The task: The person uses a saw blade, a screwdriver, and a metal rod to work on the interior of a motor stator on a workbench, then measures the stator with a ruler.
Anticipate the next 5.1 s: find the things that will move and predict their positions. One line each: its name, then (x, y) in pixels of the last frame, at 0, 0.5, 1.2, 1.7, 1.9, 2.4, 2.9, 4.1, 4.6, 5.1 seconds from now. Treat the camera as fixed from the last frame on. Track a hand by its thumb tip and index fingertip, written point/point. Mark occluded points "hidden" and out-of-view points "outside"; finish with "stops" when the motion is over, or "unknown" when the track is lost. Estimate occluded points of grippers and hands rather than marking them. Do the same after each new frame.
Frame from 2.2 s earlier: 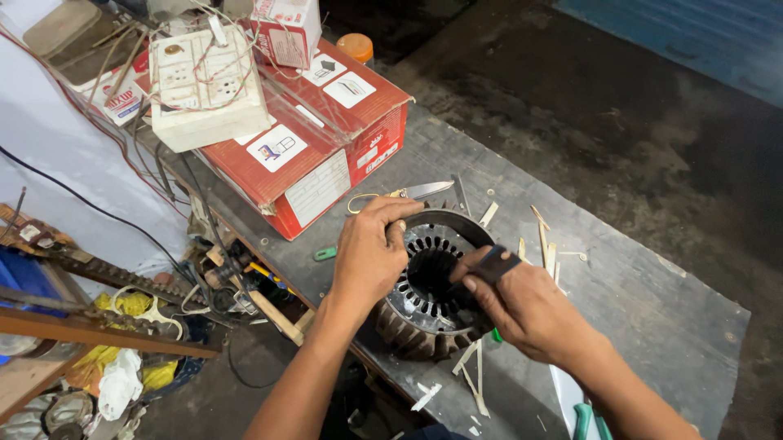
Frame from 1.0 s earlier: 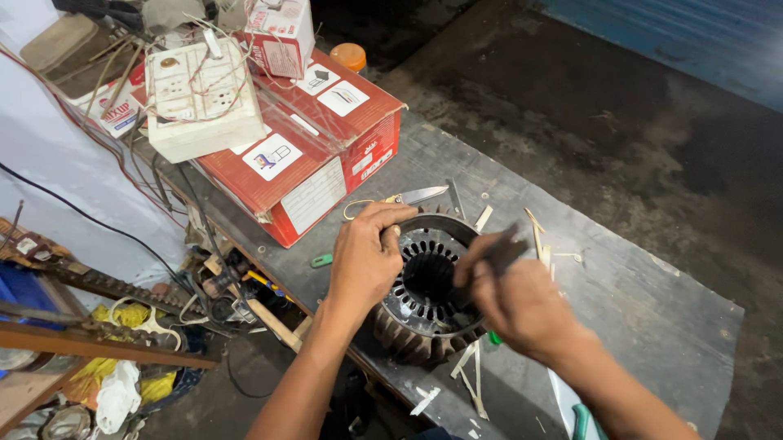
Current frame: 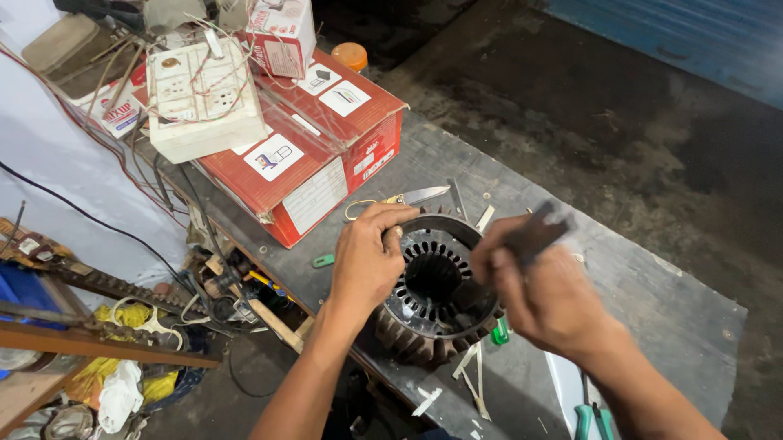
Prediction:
long flat steel saw blade with a notched end: (516, 247) (484, 262) (537, 256) (537, 260) (533, 261) (522, 271) (521, 271) (519, 256) (493, 262) (463, 271)
right hand: (491, 262)/(489, 268) (464, 283)/(458, 286) (530, 256)/(524, 240) (523, 263)/(520, 241) (515, 267)/(517, 243) (503, 284)/(502, 254) (501, 285)/(499, 254) (490, 280)/(487, 267) (472, 277)/(466, 281) (451, 287)/(446, 284)

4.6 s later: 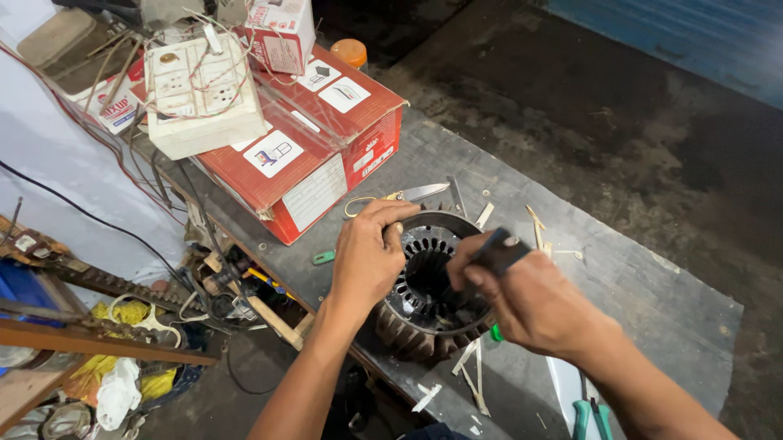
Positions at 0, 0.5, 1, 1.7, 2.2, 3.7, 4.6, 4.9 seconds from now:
long flat steel saw blade with a notched end: (492, 257) (462, 266) (532, 244) (622, 233) (540, 193) (503, 160) (515, 128) (608, 156)
left hand: (397, 223)/(415, 205) (396, 225)/(415, 208) (393, 223)/(412, 207) (381, 224)/(406, 205) (383, 220)/(406, 205) (380, 223)/(407, 209) stops
right hand: (471, 272)/(464, 276) (450, 282)/(445, 279) (499, 253)/(487, 262) (716, 198)/(661, 183) (594, 155)/(579, 145) (468, 184)/(480, 168) (491, 157)/(495, 137) (518, 198)/(506, 176)

